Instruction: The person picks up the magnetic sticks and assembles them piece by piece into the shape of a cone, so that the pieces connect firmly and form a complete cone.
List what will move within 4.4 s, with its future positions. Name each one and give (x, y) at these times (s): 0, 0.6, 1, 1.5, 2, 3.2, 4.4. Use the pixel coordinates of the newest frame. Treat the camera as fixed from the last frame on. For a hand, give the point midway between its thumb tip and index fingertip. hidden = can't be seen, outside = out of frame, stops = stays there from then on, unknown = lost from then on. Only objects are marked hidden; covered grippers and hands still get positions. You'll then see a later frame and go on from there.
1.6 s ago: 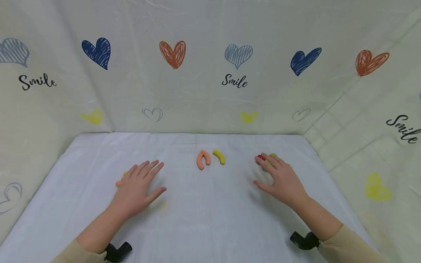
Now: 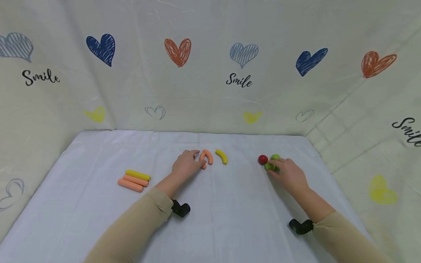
curved pink magnetic stick: (201, 158) (202, 156) (199, 159) (196, 167) (197, 174) (199, 180) (197, 184)
green magnetic ball: (269, 167) (270, 167) (268, 165) (251, 171) (224, 176) (212, 178) (207, 178)
left hand: (207, 157) (207, 157) (205, 159) (205, 165) (207, 173) (208, 179) (205, 181)
right hand: (275, 169) (275, 170) (274, 169) (257, 173) (230, 177) (216, 180) (222, 167)

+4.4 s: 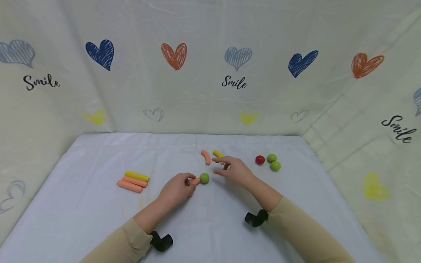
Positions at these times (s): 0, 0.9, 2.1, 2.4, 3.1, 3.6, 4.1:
curved pink magnetic stick: (194, 183) (194, 184) (195, 183) (195, 183) (195, 183) (195, 183) (193, 192)
curved pink magnetic stick: (207, 156) (206, 156) (212, 161) (220, 173) (218, 177) stops
left hand: (203, 181) (202, 184) (203, 183) (203, 182) (203, 183) (203, 182) (217, 177)
right hand: (219, 167) (208, 156) (217, 162) (223, 173) (221, 178) (224, 177) (228, 182)

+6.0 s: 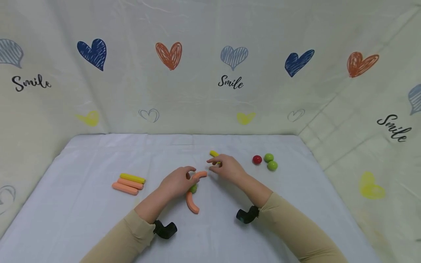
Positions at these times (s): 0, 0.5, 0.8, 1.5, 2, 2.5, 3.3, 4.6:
green magnetic ball: (272, 166) (272, 166) (272, 166) (272, 166) (272, 166) (272, 166) (272, 166) (232, 172)
right hand: (214, 167) (225, 158) (223, 156) (220, 155) (225, 153) (257, 153) (277, 168) (238, 173)

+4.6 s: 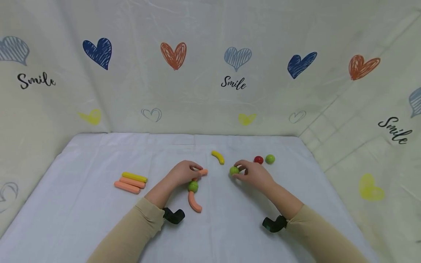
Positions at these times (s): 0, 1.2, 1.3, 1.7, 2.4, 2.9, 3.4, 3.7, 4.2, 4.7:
curved pink magnetic stick: (193, 204) (193, 204) (193, 204) (198, 203) (211, 205) stops
curved pink magnetic stick: (201, 173) (198, 173) (198, 173) (198, 174) (191, 182) stops
green magnetic ball: (193, 186) (193, 186) (193, 186) (195, 187) (198, 195) stops
green magnetic ball: (234, 172) (212, 171) (212, 171) (210, 169) (197, 171) stops
left hand: (207, 174) (207, 171) (208, 171) (207, 172) (198, 178) (198, 174) (201, 171) stops
right hand: (240, 173) (219, 171) (219, 171) (216, 170) (204, 169) (209, 164) (227, 155) (225, 155) (223, 156) (219, 159)

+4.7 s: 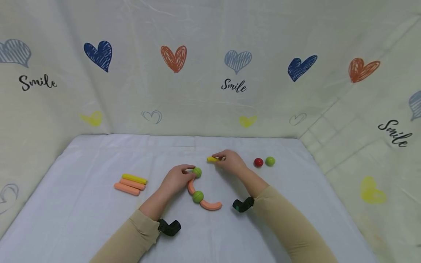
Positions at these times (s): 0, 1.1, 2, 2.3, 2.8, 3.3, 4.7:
curved pink magnetic stick: (190, 186) (190, 186) (191, 186) (188, 188) (184, 196) stops
curved yellow magnetic stick: (214, 160) (208, 167) (210, 167) (204, 166) (192, 169) stops
green magnetic ball: (197, 172) (197, 172) (199, 174) (193, 175) (184, 181) stops
left hand: (201, 171) (202, 170) (210, 168) (203, 168) (193, 172) stops
right hand: (219, 161) (216, 166) (219, 169) (213, 167) (202, 168) (206, 165) (276, 158)

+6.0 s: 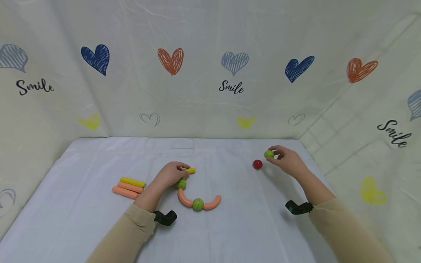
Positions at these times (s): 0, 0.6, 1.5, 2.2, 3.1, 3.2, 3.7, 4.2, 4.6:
curved pink magnetic stick: (213, 205) (213, 205) (213, 205) (213, 205) (213, 205) (213, 205) (212, 206) (211, 199) (212, 194)
green magnetic ball: (269, 154) (232, 161) (202, 170) (199, 170) (199, 171) (199, 171) (200, 172) (205, 175) (207, 177)
right hand: (274, 155) (238, 163) (206, 170) (207, 167) (218, 195) (219, 198) (217, 207) (216, 200) (216, 195)

